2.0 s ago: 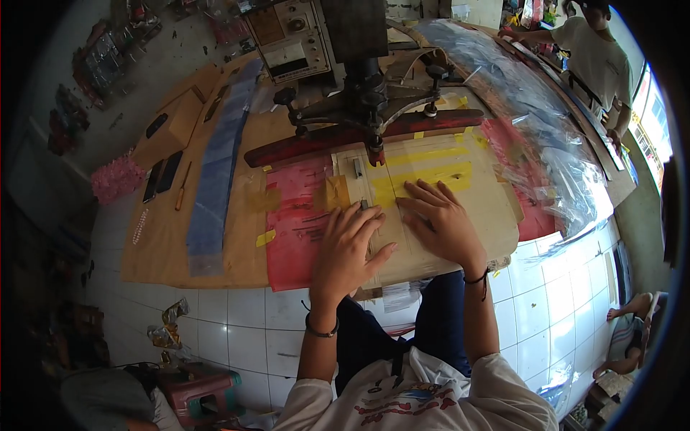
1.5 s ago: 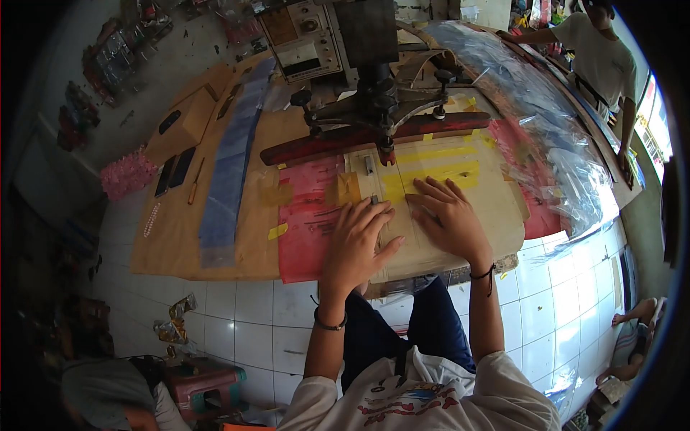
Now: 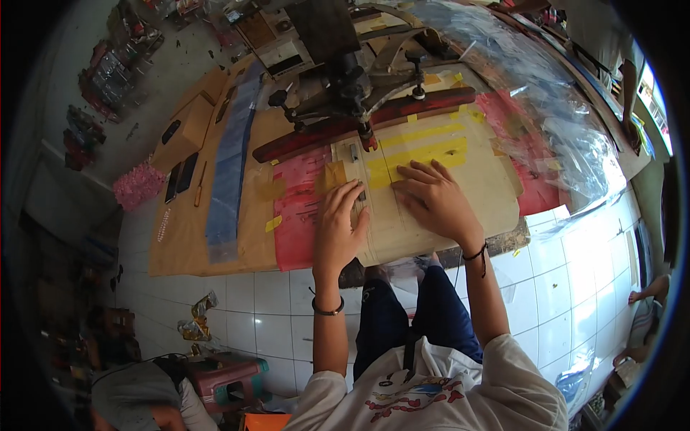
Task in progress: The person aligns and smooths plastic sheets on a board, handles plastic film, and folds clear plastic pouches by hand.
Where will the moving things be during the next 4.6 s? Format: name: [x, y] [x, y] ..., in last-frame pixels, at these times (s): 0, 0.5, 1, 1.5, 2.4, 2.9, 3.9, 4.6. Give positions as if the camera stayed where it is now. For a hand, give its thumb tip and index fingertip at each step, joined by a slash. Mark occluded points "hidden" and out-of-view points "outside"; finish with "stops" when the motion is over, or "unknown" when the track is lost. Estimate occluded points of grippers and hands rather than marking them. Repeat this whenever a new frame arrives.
right hand: [404, 198]/[399, 187] [404, 197]/[399, 187] [403, 199]/[399, 189] [404, 196]/[399, 186] [402, 200]/[397, 187] [379, 190]/[373, 163] [386, 175]/[387, 157] [381, 206]/[380, 198]

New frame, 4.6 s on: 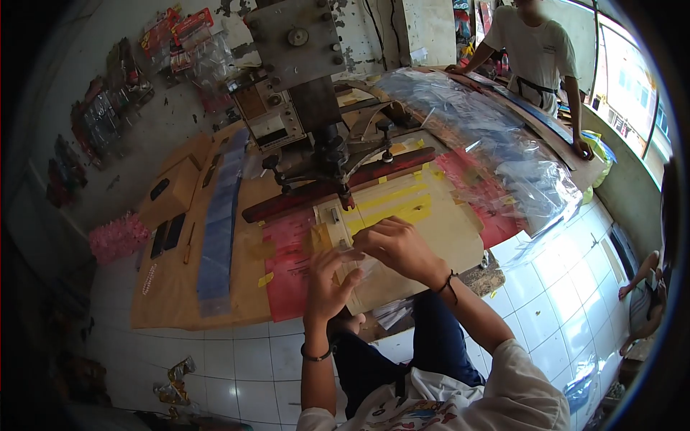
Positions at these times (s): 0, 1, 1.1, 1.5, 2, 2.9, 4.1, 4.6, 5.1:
long clear plastic sleeve: [377, 275] [401, 226] [403, 225] [415, 235] [355, 268] [234, 357] [507, 163] [494, 214] [493, 160]
left hand: [365, 264]/[356, 251] [399, 183]/[397, 178] [400, 182]/[402, 174] [412, 189]/[413, 178] [268, 203]/[293, 177] unknown
right hand: [364, 253]/[363, 245] [413, 229]/[409, 214] [417, 229]/[411, 215] [436, 183]/[423, 181] [373, 315]/[363, 299] [393, 305]/[390, 304] [628, 308]/[633, 297] [606, 246]/[610, 242] [628, 269]/[633, 259]

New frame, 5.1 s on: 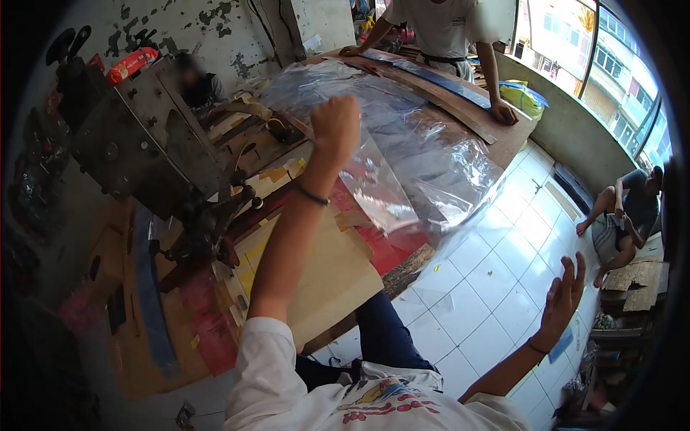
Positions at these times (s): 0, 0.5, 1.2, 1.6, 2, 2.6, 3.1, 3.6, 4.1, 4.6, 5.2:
long clear plastic sleeve: [372, 178] [398, 150] [391, 186] [391, 186] [365, 157] [397, 114] [430, 91] [403, 147] stops
left hand: [355, 112]/[350, 116] [379, 93]/[362, 65] [415, 278]/[424, 239] [358, 321]/[374, 303] [357, 314]/[367, 308] [355, 316]/[361, 308] [346, 320]/[357, 311] [345, 320]/[356, 311] [333, 366]/[347, 356] [168, 330]/[151, 322] [170, 337]/[152, 334]
right hand: [568, 269]/[575, 253] [508, 184]/[519, 173] [483, 169]/[497, 151] [381, 161]/[401, 139] [386, 156]/[395, 152] [411, 71]/[417, 68] [444, 55]/[450, 49] [434, 127]/[437, 117] [457, 303]/[459, 314] [396, 238]/[409, 254] [385, 234]/[394, 252]

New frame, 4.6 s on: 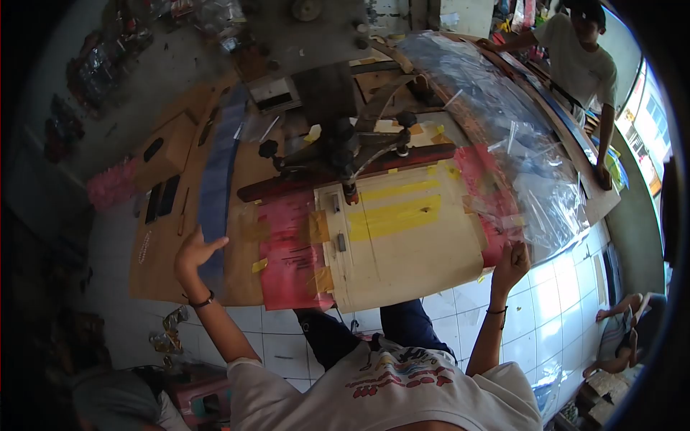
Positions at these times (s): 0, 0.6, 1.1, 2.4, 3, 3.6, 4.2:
long clear plastic sleeve: hidden [212, 172] [224, 130] [151, 216] [209, 218] [136, 229] [357, 315]
left hand: [225, 241]/[205, 226] [224, 250]/[201, 239] [261, 156]/[262, 129] [73, 173]/[77, 165] [224, 230]/[210, 204] [157, 303]/[142, 289] [343, 346]/[343, 321]
right hand: [507, 242]/[513, 262] [496, 233]/[497, 253] [495, 231]/[496, 253] [495, 230]/[496, 250] [493, 230]/[495, 251] [483, 238]/[490, 257] [378, 308]/[360, 298]

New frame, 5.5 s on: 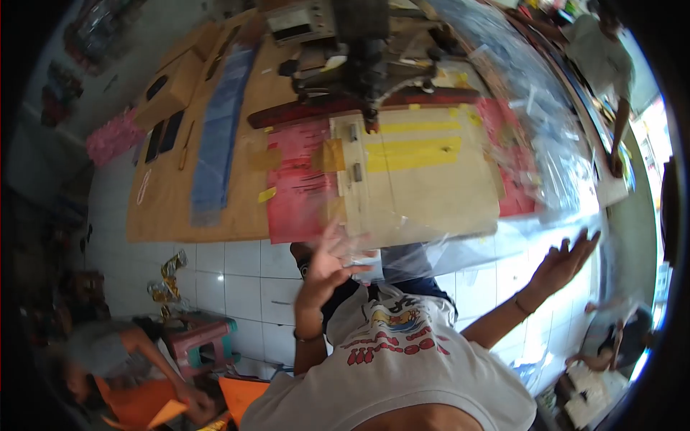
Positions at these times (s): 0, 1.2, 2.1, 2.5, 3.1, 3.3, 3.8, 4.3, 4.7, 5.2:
long clear plastic sleeve: [453, 253] [587, 197] [557, 166] [437, 121] [332, 171] [364, 193] [368, 196] [371, 198] [363, 203] [353, 209]
left hand: [341, 254]/[335, 212] [538, 241]/[541, 222] [484, 198]/[500, 130] [390, 228]/[402, 219] [307, 171]/[312, 135] [347, 189]/[350, 148] [341, 175]/[341, 138] [343, 178]/[337, 142] [328, 172]/[330, 133] [309, 171]/[310, 131]

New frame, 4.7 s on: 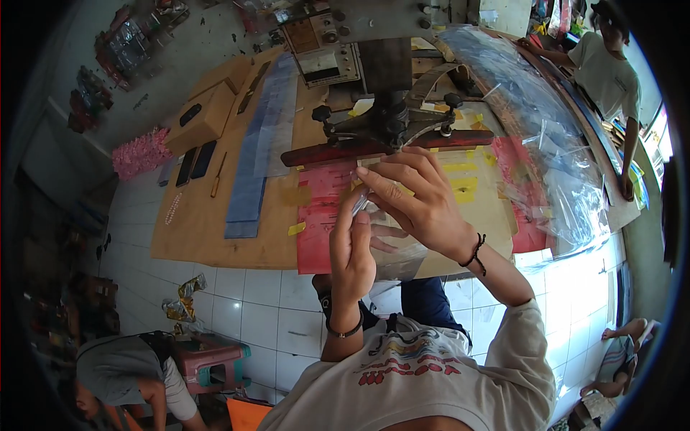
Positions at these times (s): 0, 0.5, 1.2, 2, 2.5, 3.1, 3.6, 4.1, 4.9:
long clear plastic sleeve: [388, 239] [380, 244] [382, 247] [416, 291] [433, 272] [419, 270] [421, 267] [416, 258] [417, 255]
left hand: [358, 212]/[360, 177] [343, 211]/[344, 175] [351, 215]/[365, 187] [400, 241]/[412, 225] [429, 293]/[434, 283] [407, 251]/[410, 258] [406, 255]/[403, 280] [413, 284]/[408, 283] [407, 232]/[406, 200]
right hand: [380, 203]/[358, 169] [360, 206]/[342, 164] [362, 204]/[358, 187] [432, 276]/[426, 269] [435, 224]/[440, 215] [424, 267]/[419, 240] [426, 238]/[430, 214] [411, 243]/[411, 217] [407, 216]/[404, 190]

